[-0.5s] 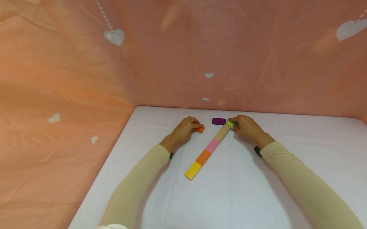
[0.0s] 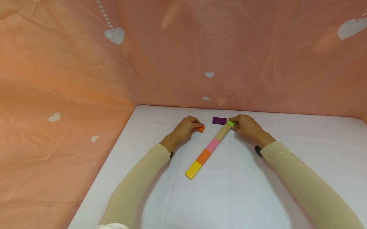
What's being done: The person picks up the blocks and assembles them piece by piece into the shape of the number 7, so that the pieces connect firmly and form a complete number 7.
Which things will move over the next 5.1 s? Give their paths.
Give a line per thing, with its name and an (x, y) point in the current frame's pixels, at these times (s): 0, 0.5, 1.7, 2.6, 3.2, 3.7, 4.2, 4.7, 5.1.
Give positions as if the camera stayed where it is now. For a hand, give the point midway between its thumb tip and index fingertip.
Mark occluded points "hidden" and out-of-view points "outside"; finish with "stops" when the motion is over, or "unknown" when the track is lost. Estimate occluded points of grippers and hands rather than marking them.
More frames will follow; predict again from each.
orange block: (200, 128) (199, 128) (199, 127) (201, 124) (204, 117) (206, 118) (207, 120) stops
left hand: (199, 127) (197, 127) (196, 126) (199, 124) (203, 116) (204, 117) (205, 120) stops

